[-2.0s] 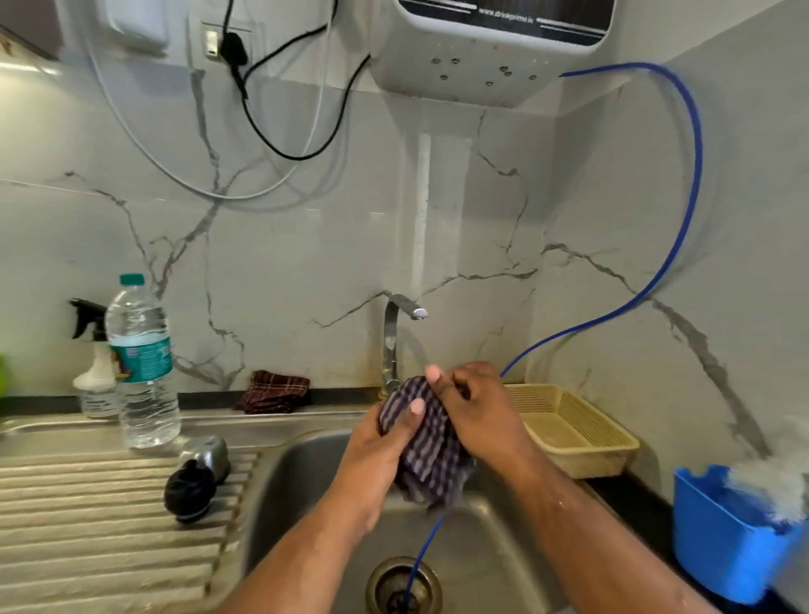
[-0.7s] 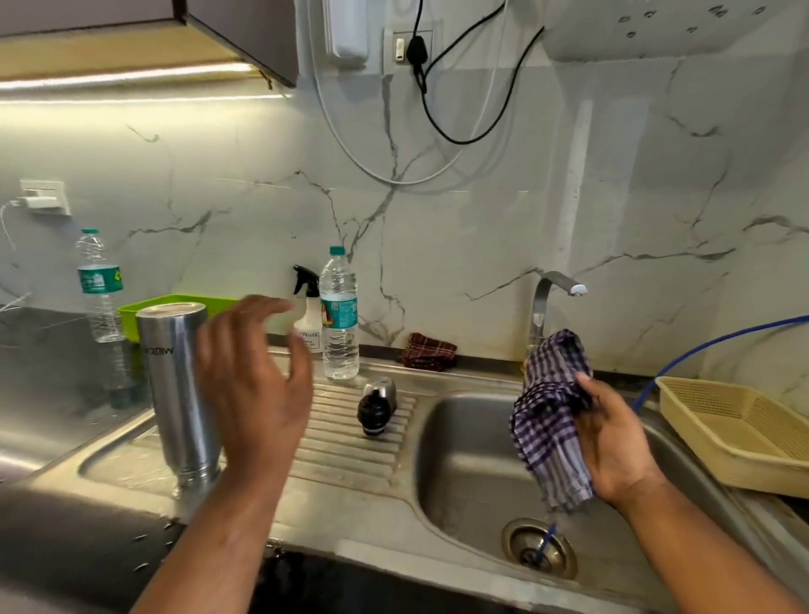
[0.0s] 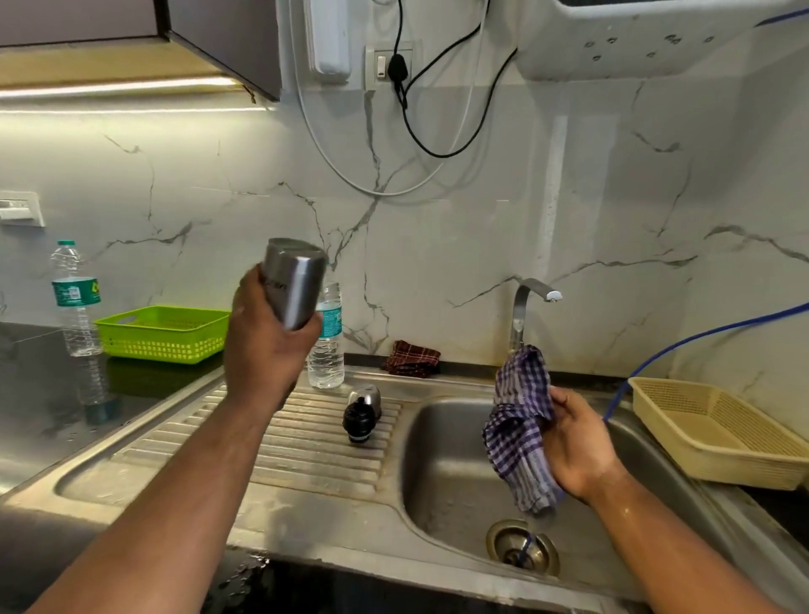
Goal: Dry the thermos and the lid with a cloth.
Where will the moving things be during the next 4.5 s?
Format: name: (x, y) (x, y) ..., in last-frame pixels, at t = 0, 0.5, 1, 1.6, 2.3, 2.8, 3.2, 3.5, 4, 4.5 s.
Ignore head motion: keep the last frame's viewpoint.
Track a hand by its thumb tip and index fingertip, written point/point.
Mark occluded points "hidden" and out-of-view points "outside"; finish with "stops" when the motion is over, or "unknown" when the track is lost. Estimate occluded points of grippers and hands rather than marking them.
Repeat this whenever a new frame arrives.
purple checkered cloth: (521, 428) (539, 426) (574, 406) (497, 346) (523, 359) (488, 343) (456, 367) (503, 357) (519, 359) (444, 388)
stainless steel thermos: (291, 310) (464, 351) (488, 396) (476, 376) (491, 411) (482, 420) (460, 406) (507, 407) (520, 446) (455, 417)
left hand: (324, 319)/(270, 270) (491, 356)/(451, 304) (514, 386)/(477, 345) (499, 402)/(480, 346) (519, 371)/(503, 354) (457, 342)/(495, 359) (434, 334)/(470, 357) (493, 367)/(497, 375) (532, 400)/(527, 404) (425, 356)/(462, 382)
right hand: (542, 392)/(517, 393) (531, 396)/(549, 372) (578, 375)/(584, 371) (528, 383)/(496, 341) (530, 374)/(514, 327) (502, 389)/(476, 352) (473, 404)/(455, 379) (516, 372)/(502, 346) (524, 370)/(519, 342) (471, 423)/(449, 399)

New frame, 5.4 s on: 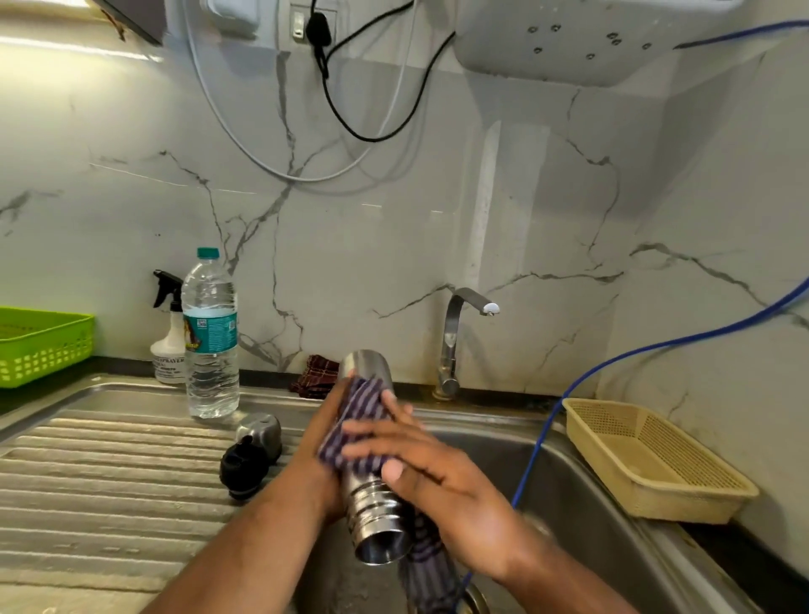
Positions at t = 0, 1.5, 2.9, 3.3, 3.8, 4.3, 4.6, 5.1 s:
purple checkered cloth: (356, 420) (414, 396) (486, 493) (380, 417) (491, 450) (429, 449) (479, 475) (383, 402)
stainless steel thermos: (373, 462) (427, 481) (447, 504) (385, 473) (425, 436) (394, 398) (425, 418) (389, 432)
left hand: (356, 374)/(408, 410) (421, 386)/(454, 406) (495, 433)/(472, 418) (340, 350)/(416, 387) (475, 422)/(444, 381) (441, 440)/(406, 379) (448, 459)/(431, 388) (374, 351)/(403, 372)
right hand: (383, 465)/(354, 450) (435, 406)/(413, 372) (457, 378)/(453, 344) (372, 456)/(356, 406) (495, 378)/(502, 359) (435, 424)/(415, 391) (464, 401)/(450, 367) (402, 455)/(387, 410)

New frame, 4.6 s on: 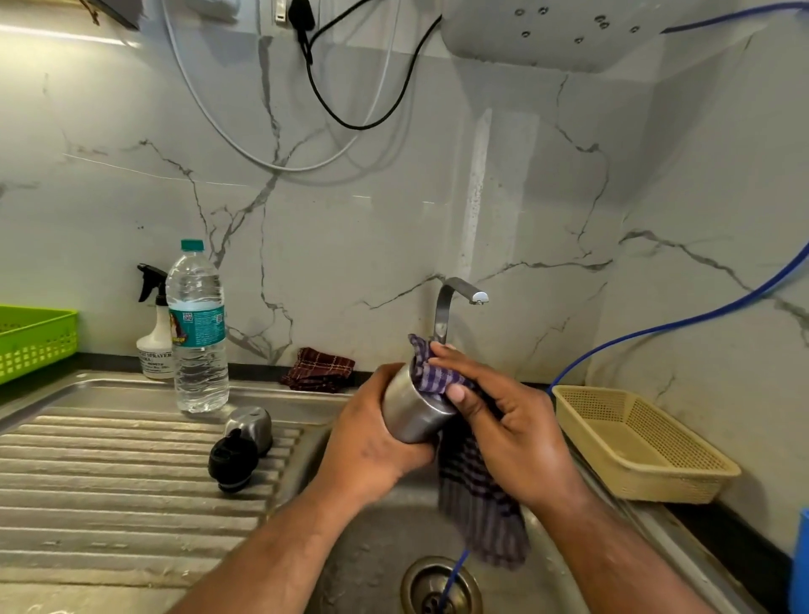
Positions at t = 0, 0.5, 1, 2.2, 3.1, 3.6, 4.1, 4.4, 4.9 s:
purple checkered cloth: (468, 462) (372, 392) (402, 427) (491, 412) (535, 381) (576, 376) (528, 359) (526, 407) (531, 395)
stainless steel thermos: (415, 408) (378, 422) (358, 376) (439, 412) (440, 400) (467, 433) (467, 415) (460, 409) (470, 469)
left hand: (437, 447)/(420, 378) (360, 340)/(391, 362) (351, 336)/(362, 341) (388, 398)/(419, 381) (446, 470)/(419, 411) (468, 500)/(453, 430) (476, 489)/(450, 416) (466, 484)/(433, 410) (482, 539)/(472, 473)
right hand: (452, 389)/(438, 355) (390, 444)/(375, 400) (372, 470)/(420, 352) (489, 431)/(477, 359) (609, 344)/(542, 339) (612, 333)/(551, 324) (535, 341)/(505, 342) (537, 338)/(502, 375) (509, 358)/(492, 372)

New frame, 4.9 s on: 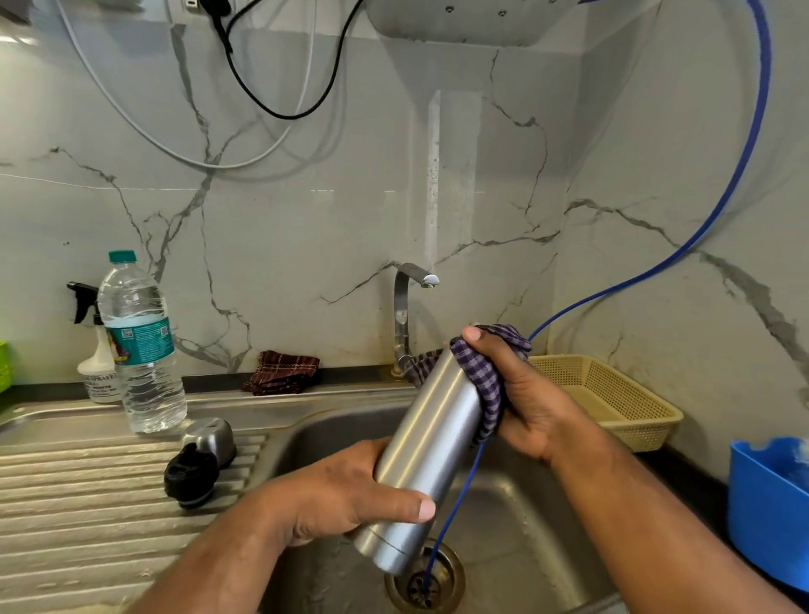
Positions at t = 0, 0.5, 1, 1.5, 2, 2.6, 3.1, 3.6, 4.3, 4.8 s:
purple checkered cloth: (480, 370) (488, 360) (492, 358) (493, 363) (478, 360) (453, 357) (478, 344) (457, 365) (352, 419) (418, 377)
stainless steel thermos: (427, 449) (442, 438) (435, 423) (439, 418) (436, 456) (418, 421) (463, 355) (439, 344) (305, 379) (306, 355)
left hand: (440, 515)/(432, 453) (456, 502)/(438, 430) (440, 500)/(425, 425) (447, 483)/(421, 407) (448, 509)/(423, 452) (456, 463)/(440, 421) (457, 459)/(405, 383) (437, 473)/(433, 501) (287, 325)/(263, 337) (247, 315)/(245, 310)
right hand: (455, 336)/(443, 352) (461, 330)/(467, 329) (470, 326)/(480, 314) (474, 332)/(484, 325) (484, 324)/(488, 320) (414, 352)/(406, 348) (441, 335)/(455, 323) (420, 372)/(409, 352) (351, 443)/(363, 362) (377, 411)/(391, 359)

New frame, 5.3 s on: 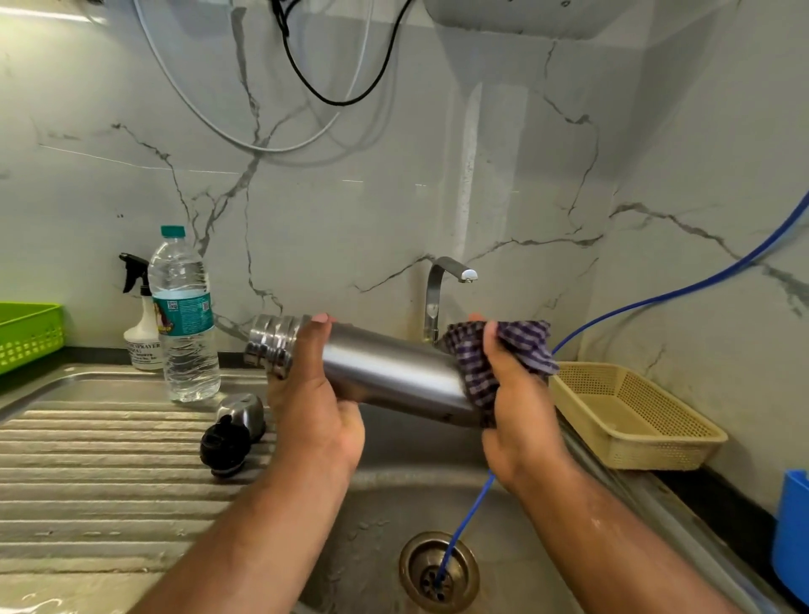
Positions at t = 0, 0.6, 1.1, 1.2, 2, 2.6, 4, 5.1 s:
purple checkered cloth: (493, 354) (486, 380) (484, 375) (484, 371) (420, 518) (485, 376) (459, 401) (450, 394)
stainless steel thermos: (377, 371) (387, 368) (373, 367) (360, 362) (443, 396) (383, 369) (357, 340) (429, 412)
left hand: (331, 317)/(312, 321) (346, 311)/(346, 307) (320, 311)/(316, 314) (315, 310)/(299, 311) (493, 408)/(448, 333) (418, 342)/(369, 313) (364, 319)/(325, 293) (416, 387)/(432, 379)
right hand: (481, 327)/(469, 322) (479, 336)/(449, 345) (485, 335)/(467, 347) (477, 333)/(456, 347) (442, 407)/(418, 405) (454, 356)/(440, 366) (441, 378)/(455, 374) (410, 396)/(417, 365)

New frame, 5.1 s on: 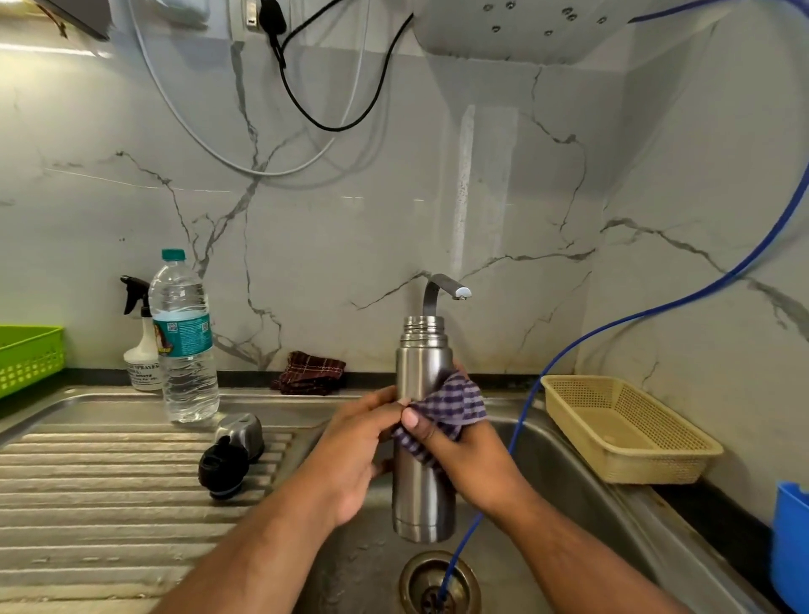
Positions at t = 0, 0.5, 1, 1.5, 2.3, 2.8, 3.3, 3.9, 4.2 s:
purple checkered cloth: (445, 411) (503, 383) (445, 493) (431, 498) (433, 499) (438, 498) (449, 497) (440, 450) (454, 462)
stainless steel thermos: (423, 430) (431, 444) (380, 379) (153, 347) (162, 383) stops
black thermos stopper lid: (222, 467) (222, 467) (222, 467) (222, 467) (222, 467) (231, 467) (341, 382) (399, 423) (399, 410)
left hand: (411, 405)/(427, 397) (472, 456)/(438, 392) (425, 405)/(375, 354) (201, 363)/(148, 339) (185, 348)/(118, 322) (240, 495)/(235, 440) (370, 389)/(353, 368) (389, 400)/(409, 408) (397, 408)/(404, 402)
right hand: (404, 415)/(412, 383) (471, 367)/(469, 371) (428, 449)/(425, 450) (401, 457)/(403, 450) (402, 459)/(405, 448) (404, 459)/(407, 448) (440, 415)/(437, 426) (433, 402)/(432, 370) (433, 409)/(433, 388)

